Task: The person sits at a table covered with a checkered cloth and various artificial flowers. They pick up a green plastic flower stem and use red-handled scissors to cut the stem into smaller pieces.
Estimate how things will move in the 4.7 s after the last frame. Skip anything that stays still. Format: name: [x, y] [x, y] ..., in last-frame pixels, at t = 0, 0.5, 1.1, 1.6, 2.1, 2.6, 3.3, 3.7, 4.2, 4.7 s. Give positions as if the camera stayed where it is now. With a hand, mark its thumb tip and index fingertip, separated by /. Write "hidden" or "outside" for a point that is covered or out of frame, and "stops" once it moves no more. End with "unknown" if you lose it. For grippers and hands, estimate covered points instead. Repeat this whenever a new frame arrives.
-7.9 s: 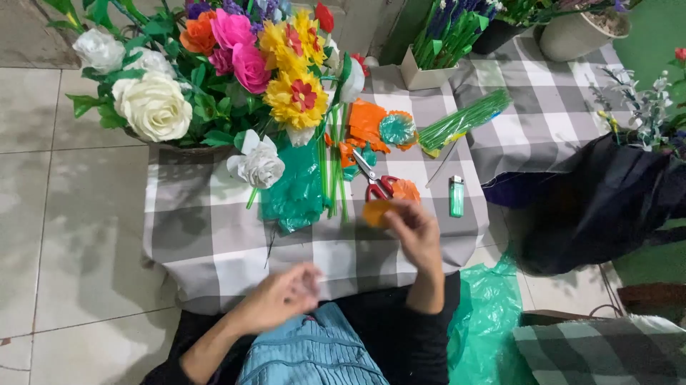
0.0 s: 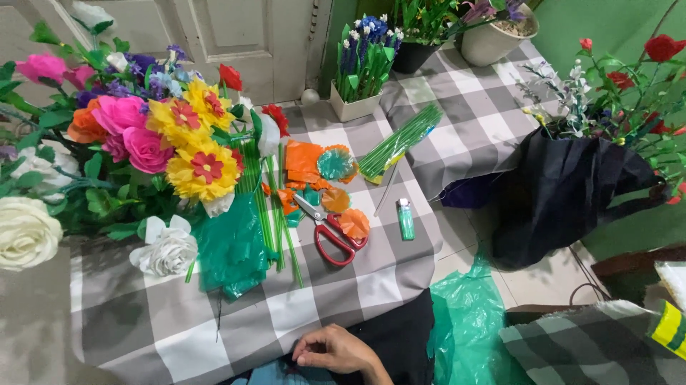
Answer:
right hand: [296, 358]/[295, 362] [294, 366]/[292, 366] [329, 302]/[325, 300] [410, 246]/[405, 252] [409, 248]/[405, 251] [407, 264]/[405, 270] [420, 262]/[419, 266] [378, 245]/[372, 251] [306, 229]/[303, 220] [293, 215]/[297, 214]

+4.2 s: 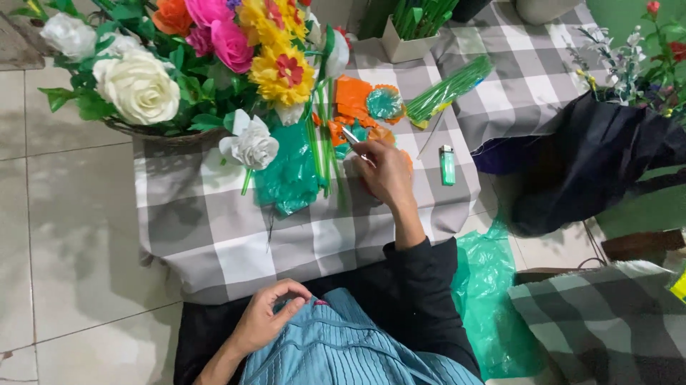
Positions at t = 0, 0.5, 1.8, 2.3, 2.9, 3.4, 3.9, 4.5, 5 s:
translucent orange round petal cutout: [382, 137] [382, 137] [382, 137] [382, 137] [380, 138] [379, 139] [381, 134] [346, 128] [343, 130]
bright orange scalloped petal cutout: [404, 161] [404, 161] [389, 150] [400, 157] [358, 141] [339, 125] [338, 128] [343, 123] [354, 119]
left hand: [304, 298]/[311, 299] [291, 298]/[297, 298] [291, 298]/[299, 298] [294, 285]/[302, 286] [354, 148]/[346, 122] [332, 132]/[330, 108] [333, 135]/[331, 109] [329, 124]/[334, 107] [335, 133]/[335, 106]
right hand: [356, 155]/[353, 147] [340, 145]/[343, 145] [378, 146]/[377, 137] [402, 156]/[408, 158] [354, 139]/[364, 142] [388, 129]/[398, 130] [381, 131]/[389, 131] [346, 123]/[357, 109] [362, 116]/[362, 116]

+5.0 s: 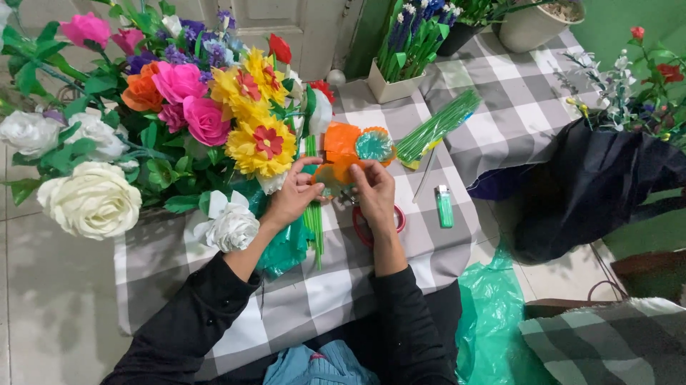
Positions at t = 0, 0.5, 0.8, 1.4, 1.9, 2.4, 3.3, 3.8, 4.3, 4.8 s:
translucent orange round petal cutout: [332, 179] [330, 176] [332, 170] [338, 216] [338, 273] [332, 280] [310, 294] [286, 315] [263, 328] [273, 324]
bright orange scalloped petal cutout: [343, 169] [327, 181] [330, 181] [336, 217] [336, 274] [330, 280] [309, 295] [286, 315] [263, 328] [273, 324]
stack of green and orange round cutouts: [374, 147] [374, 147] [374, 147] [374, 147] [374, 147] [374, 147] [374, 147] [370, 147] [369, 149] [393, 161]
left hand: [324, 184]/[322, 156] [323, 186]/[323, 155] [322, 184]/[327, 154] [331, 221]/[331, 191] [335, 281]/[329, 247] [328, 282]/[321, 258] [308, 299]/[301, 275] [282, 323]/[275, 298] [257, 335]/[250, 312] [269, 331]/[262, 309]
right hand: [351, 166]/[351, 165] [327, 177]/[335, 176] [333, 178]/[341, 171] [343, 220]/[355, 198] [340, 275]/[349, 252] [334, 283]/[344, 260] [315, 298]/[316, 274] [377, 141]/[396, 128] [374, 149]/[383, 146] [396, 164]/[401, 168]

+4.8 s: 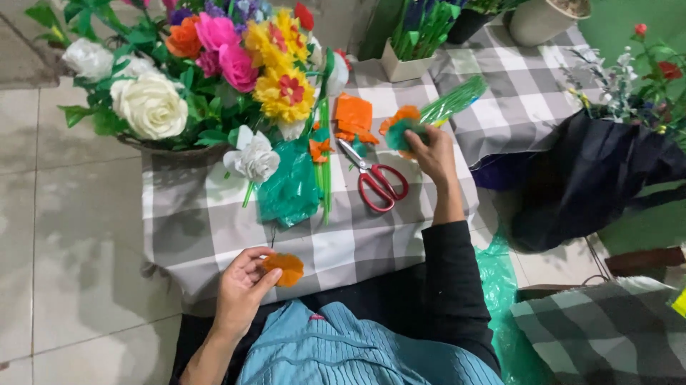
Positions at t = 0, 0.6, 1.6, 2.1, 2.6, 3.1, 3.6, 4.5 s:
translucent orange round petal cutout: [283, 269] [299, 256] [402, 150] stops
bright orange scalloped petal cutout: [283, 271] [299, 257] [402, 151] stops
left hand: [280, 271]/[275, 253] [297, 258]/[291, 239] [225, 314]/[220, 297] [241, 314]/[239, 297] [262, 310]/[262, 295] [281, 296]/[282, 284] [295, 281]/[297, 271] [285, 200]/[287, 185]
right hand: [405, 135]/[409, 140] [345, 207]/[338, 193] [404, 157]/[408, 154] [380, 235]/[378, 226] [363, 260]/[358, 255] [366, 254]/[361, 247] [380, 192]/[386, 172] [381, 196]/[389, 187]

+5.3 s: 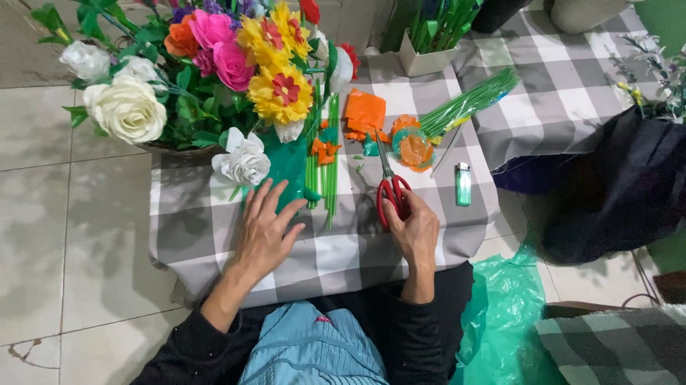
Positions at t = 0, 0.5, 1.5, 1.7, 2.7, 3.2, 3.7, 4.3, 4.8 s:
red-handled scissors: [389, 182] [387, 184] [381, 184] [380, 183] [370, 166] stops
left hand: [302, 225]/[305, 203] [320, 307]/[327, 295] [282, 296]/[283, 283] [289, 278]/[286, 261] [291, 276]/[288, 263] [303, 284]/[309, 280] [310, 258]/[311, 227] stops
right hand: [386, 200]/[399, 190] [384, 204]/[399, 191] [379, 204]/[395, 190] [379, 205]/[396, 191] [377, 185]/[388, 168] [390, 195]/[391, 181] [387, 195]/[388, 181] stops

